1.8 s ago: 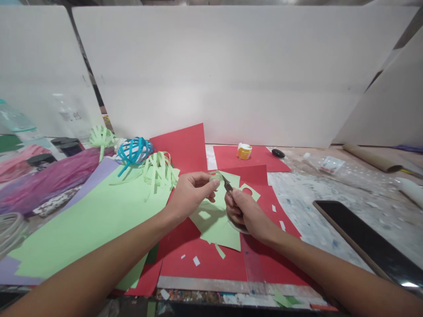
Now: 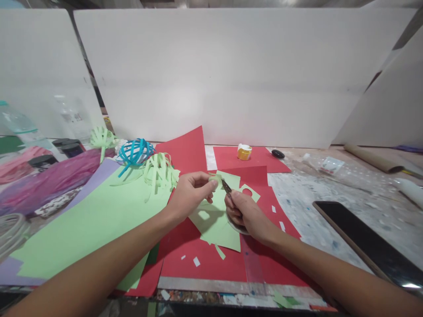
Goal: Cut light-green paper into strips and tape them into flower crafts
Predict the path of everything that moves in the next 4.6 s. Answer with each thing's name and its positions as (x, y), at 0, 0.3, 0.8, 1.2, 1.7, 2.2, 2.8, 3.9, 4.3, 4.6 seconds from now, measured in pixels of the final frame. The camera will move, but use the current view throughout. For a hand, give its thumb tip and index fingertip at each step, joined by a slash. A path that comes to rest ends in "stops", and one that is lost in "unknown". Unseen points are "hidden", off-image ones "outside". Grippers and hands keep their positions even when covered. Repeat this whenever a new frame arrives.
small metal thread snips: (227, 188) (232, 184) (236, 186) (244, 177) (238, 186) (241, 182) (236, 182) (227, 187) stops
small light-green paper piece: (215, 180) (215, 182) (222, 191) (220, 187) (224, 191) (226, 190) (226, 193) (215, 184) stops
left hand: (221, 181)/(216, 189) (220, 183)/(216, 190) (226, 189)/(224, 199) (220, 188)/(218, 192) (228, 190)/(222, 194) (230, 194)/(225, 198) (227, 197)/(229, 191) (216, 184)/(217, 179) stops
right hand: (231, 190)/(234, 210) (234, 185)/(233, 202) (224, 195)/(231, 201) (232, 184)/(235, 191) (227, 193)/(230, 196) (230, 188)/(234, 197) (229, 190)/(238, 201) (231, 194)/(227, 182) stops

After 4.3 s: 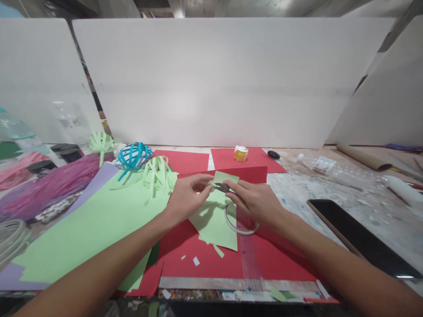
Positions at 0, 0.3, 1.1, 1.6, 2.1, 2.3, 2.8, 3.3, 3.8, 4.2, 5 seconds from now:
small metal thread snips: (224, 188) (224, 187) (223, 188) (223, 189) (223, 189) (223, 189) (223, 189) (222, 189) (237, 187) (233, 179) (225, 190)
small light-green paper piece: (212, 185) (214, 186) (213, 184) (213, 185) (213, 185) (212, 186) (213, 186) (213, 187) (220, 189) (216, 184) (212, 181)
left hand: (213, 187)/(215, 179) (213, 187)/(215, 180) (211, 187)/(215, 182) (210, 187)/(215, 184) (210, 187)/(215, 184) (211, 187)/(215, 184) (212, 187)/(215, 184) (214, 188)/(215, 185) (221, 193)/(221, 183) (219, 187)/(217, 179) (214, 183)/(213, 177)
right hand: (228, 195)/(225, 185) (228, 194)/(226, 186) (227, 194)/(225, 186) (228, 194)/(226, 187) (227, 194)/(225, 188) (227, 195)/(225, 188) (227, 194)/(226, 190) (227, 194)/(226, 193) (224, 191)/(225, 193) (233, 181)/(231, 194) (230, 185)/(235, 208)

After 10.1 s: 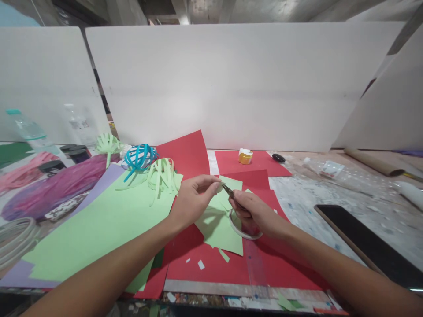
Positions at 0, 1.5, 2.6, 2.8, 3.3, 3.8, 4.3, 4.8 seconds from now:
small metal thread snips: (229, 192) (240, 190) (233, 194) (232, 194) (233, 196) (231, 195) stops
small light-green paper piece: (219, 187) (224, 200) (219, 187) stops
left hand: (221, 183)/(222, 185) (223, 196)/(224, 203) (219, 185)/(220, 184) (220, 185)/(222, 187) (220, 186)/(222, 186) (220, 183)/(220, 185) (220, 187)/(224, 185) (222, 185)/(219, 190)
right hand: (234, 190)/(240, 210) (227, 200)/(229, 200) (234, 188)/(239, 209) stops

